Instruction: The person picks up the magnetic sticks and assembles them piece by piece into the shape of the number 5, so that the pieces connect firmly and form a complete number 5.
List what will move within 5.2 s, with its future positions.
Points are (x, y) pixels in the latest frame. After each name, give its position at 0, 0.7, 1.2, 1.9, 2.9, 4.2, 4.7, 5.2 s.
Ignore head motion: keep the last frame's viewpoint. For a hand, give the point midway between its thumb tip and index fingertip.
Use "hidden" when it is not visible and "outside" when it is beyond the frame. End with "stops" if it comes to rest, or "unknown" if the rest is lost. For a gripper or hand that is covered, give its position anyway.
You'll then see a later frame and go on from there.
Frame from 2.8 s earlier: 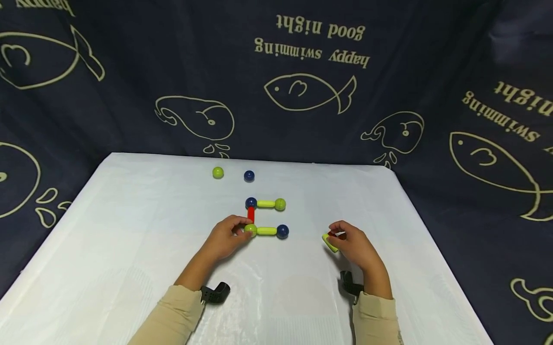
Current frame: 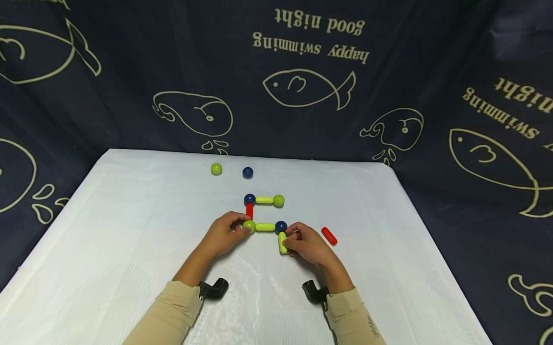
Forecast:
lime green magnetic stick: (283, 243) (282, 244) (282, 244) (282, 240) (279, 231) stops
blue magnetic ball: (248, 172) (248, 172) (248, 172) (248, 172) (248, 172) (249, 173) (247, 172) (248, 185)
magnetic stick and ball assembly: (262, 218) (262, 218) (262, 217) (262, 215) (261, 207) stops
left hand: (250, 227) (250, 227) (250, 227) (250, 225) (237, 202) (250, 171) (248, 171) (252, 187)
right hand: (285, 241) (286, 228) (283, 226) (282, 224) (279, 216) stops

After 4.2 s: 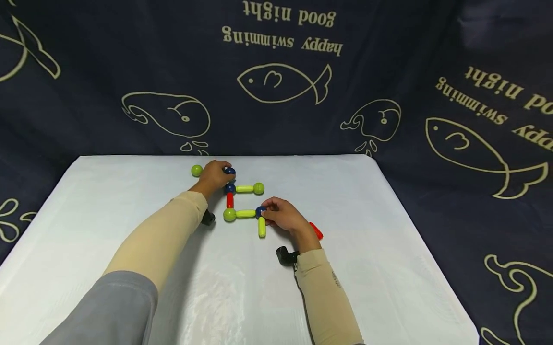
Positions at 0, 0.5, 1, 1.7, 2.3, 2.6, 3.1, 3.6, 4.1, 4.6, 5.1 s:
blue magnetic ball: (230, 172) (228, 171) (229, 186) (240, 224) (244, 225) (256, 241) (261, 242) stops
left hand: (231, 171) (229, 171) (233, 187) (241, 224) (247, 226) (256, 242) (259, 241) (231, 213) (229, 216) stops

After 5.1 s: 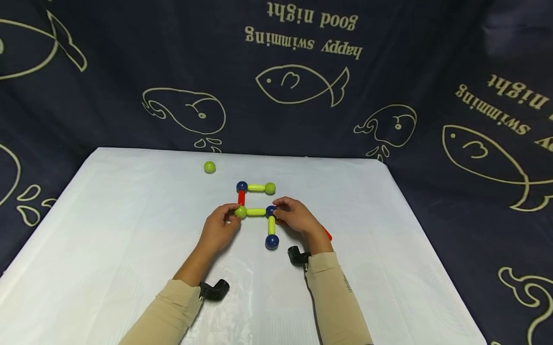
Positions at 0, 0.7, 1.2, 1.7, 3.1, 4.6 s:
red magnetic stick: (327, 234) (324, 233) (321, 231) (301, 226) (260, 231) (257, 236)
right hand: (274, 209) (320, 220) (324, 235) (302, 228) (261, 234) (270, 242)

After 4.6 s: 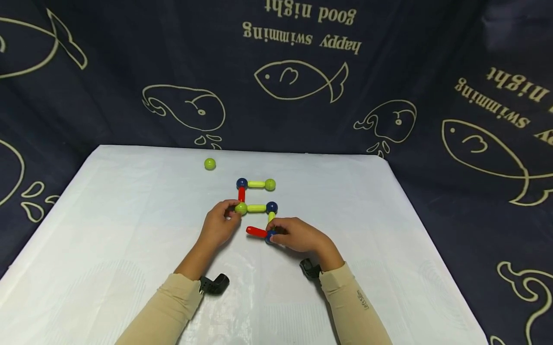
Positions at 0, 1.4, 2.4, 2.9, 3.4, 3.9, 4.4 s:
left hand: (238, 210) (239, 209) (238, 210) (238, 209) (214, 186) (207, 164) (209, 160)

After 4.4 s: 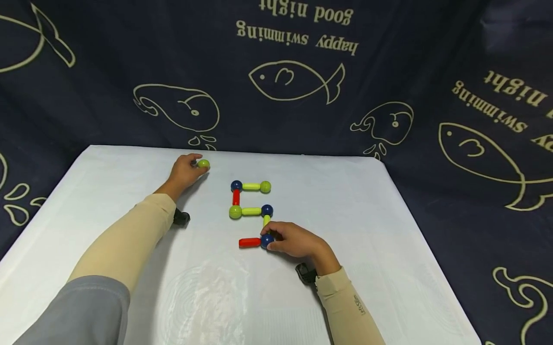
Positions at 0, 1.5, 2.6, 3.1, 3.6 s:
green magnetic ball: (204, 165) (215, 226) (232, 243) stops
left hand: (203, 162) (218, 225) (230, 242) stops

